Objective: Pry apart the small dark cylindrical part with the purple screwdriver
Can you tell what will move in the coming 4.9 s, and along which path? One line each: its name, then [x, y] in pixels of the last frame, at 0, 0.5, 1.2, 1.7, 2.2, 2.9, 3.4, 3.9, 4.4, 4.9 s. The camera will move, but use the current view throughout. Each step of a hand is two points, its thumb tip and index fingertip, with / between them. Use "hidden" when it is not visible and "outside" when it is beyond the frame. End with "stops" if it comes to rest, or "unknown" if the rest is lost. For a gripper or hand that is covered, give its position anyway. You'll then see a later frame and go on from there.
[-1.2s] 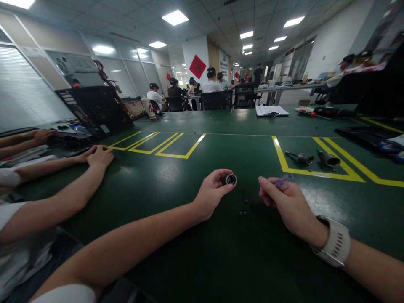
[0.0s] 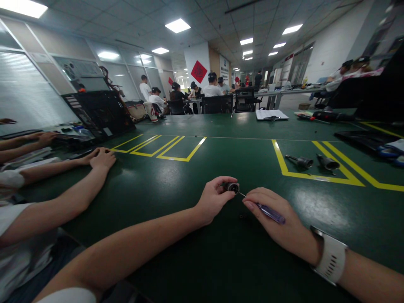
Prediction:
small dark cylindrical metal part: [232, 188] [230, 190] [230, 191] [231, 192] [230, 189] [231, 188] [232, 191] [229, 187] [237, 197] [236, 195]
purple screwdriver: [264, 209] [261, 215] [259, 218] [269, 210] [269, 197] [260, 216] [260, 214] [270, 216] [268, 207] [275, 200]
left hand: [236, 195]/[237, 181] [233, 193]/[236, 185] [234, 192]/[236, 184] [233, 192]/[236, 184] [235, 192]/[236, 183] [234, 193]/[232, 182] [234, 194]/[235, 184] [232, 191]/[231, 181] [240, 200]/[241, 190] [239, 199]/[240, 188]
right hand: [249, 204]/[243, 208] [246, 213]/[238, 212] [245, 213]/[236, 211] [252, 204]/[248, 211] [255, 189]/[259, 208] [246, 213]/[241, 214] [247, 209]/[240, 210] [253, 209]/[253, 221] [251, 200]/[255, 216] [257, 194]/[263, 214]

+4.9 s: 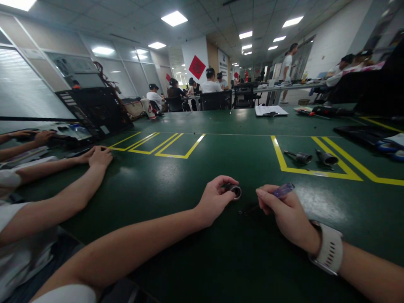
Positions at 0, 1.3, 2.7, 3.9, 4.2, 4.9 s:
small dark cylindrical metal part: [234, 191] [230, 190] [231, 182] [232, 184] [231, 185] [232, 188]
purple screwdriver: [273, 195] [260, 212] [269, 205] [264, 192] [272, 204] [261, 205]
left hand: [237, 195]/[238, 184] [234, 188]/[237, 183] [233, 188]/[232, 175] [234, 189]/[232, 177] [232, 188]/[231, 178] [234, 189]/[236, 180]
right hand: [256, 190]/[262, 210] [245, 208]/[238, 207] [250, 200]/[259, 221] [246, 189]/[251, 205] [253, 196]/[252, 209] [245, 202]/[241, 204]

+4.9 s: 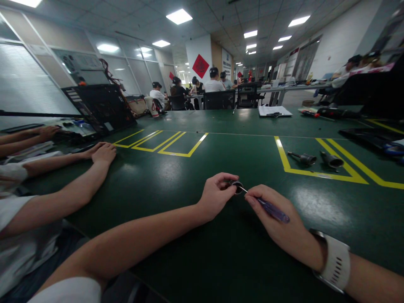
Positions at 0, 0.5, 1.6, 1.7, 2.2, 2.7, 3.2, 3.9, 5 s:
small dark cylindrical metal part: [235, 187] [234, 188] [223, 169] [225, 166] [224, 161] [228, 166] [227, 164] [228, 166] [228, 168]
purple screwdriver: [265, 205] [265, 208] [265, 188] [264, 179] [252, 165] [251, 175] stops
left hand: [238, 188]/[240, 179] [236, 187]/[240, 180] [227, 176]/[227, 163] [229, 173]/[227, 163] [235, 167]/[229, 162] [236, 169]/[231, 169] [236, 166]/[230, 167] [236, 169]/[230, 169] [238, 173]/[233, 171]
right hand: [250, 201]/[245, 203] [250, 202]/[245, 206] [250, 185]/[246, 186] [256, 173]/[247, 178] [248, 163]/[247, 164] [242, 172]/[241, 176] [244, 170]/[242, 173] [246, 168]/[244, 173] [251, 168]/[250, 170]

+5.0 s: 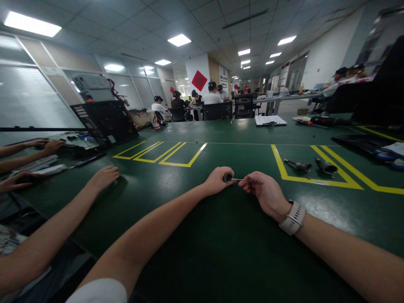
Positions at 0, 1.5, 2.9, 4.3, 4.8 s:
purple screwdriver: [247, 181] [248, 182] [250, 180] [254, 182] [257, 183]
right hand: [248, 177]/[247, 179] [244, 178]/[242, 184] [250, 175]/[248, 180] [255, 177]/[253, 183] [255, 179]/[254, 185]

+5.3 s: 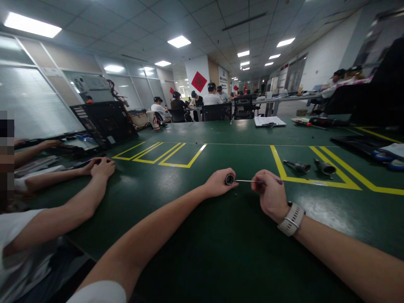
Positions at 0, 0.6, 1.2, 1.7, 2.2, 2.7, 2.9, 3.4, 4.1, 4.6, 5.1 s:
small dark cylindrical metal part: [229, 179] [228, 178] [228, 179] [228, 178] [229, 181] [229, 181] [229, 182] [229, 181] [235, 186] [253, 216] [221, 182]
purple screwdriver: [258, 182] [247, 186] [249, 184] [250, 180] [252, 182] [253, 182] [255, 182] [254, 184] [258, 179] [251, 177] [236, 220]
left hand: [238, 186]/[234, 180] [233, 182]/[232, 179] [233, 181]/[232, 180] [236, 182]/[232, 180] [230, 183]/[232, 184] [229, 182]/[232, 182] [229, 180]/[231, 182] [235, 182]/[233, 181] [241, 193]/[241, 191] [260, 224]/[259, 219] [241, 185]/[228, 181]
right hand: [257, 176]/[255, 181] [238, 184]/[236, 189] [243, 179]/[241, 186] [250, 175]/[248, 180] [248, 177]/[248, 182] [250, 178]/[250, 183] [254, 177]/[253, 183] [251, 180]/[252, 185] [257, 171]/[261, 176] [248, 173]/[249, 176] [231, 230]/[220, 216]

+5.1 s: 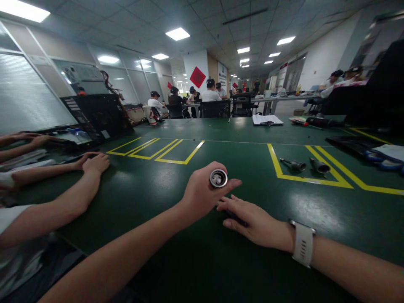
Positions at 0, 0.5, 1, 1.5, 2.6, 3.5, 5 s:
small dark cylindrical metal part: [218, 178] [201, 178] [221, 189] [227, 198] [237, 217] [242, 232] [238, 224]
purple screwdriver: [232, 216] [257, 243] [294, 219] [289, 223] [302, 219] hidden [295, 228]
left hand: [238, 182]/[225, 178] [222, 177]/[214, 176] [227, 197]/[227, 182] [235, 209]/[235, 191] [245, 230]/[248, 211] [250, 245]/[255, 228] [243, 232]/[249, 216]
right hand: [227, 226]/[216, 212] [249, 251]/[232, 230] [270, 201]/[284, 232] [264, 211]/[281, 240] [285, 195]/[295, 227] unknown

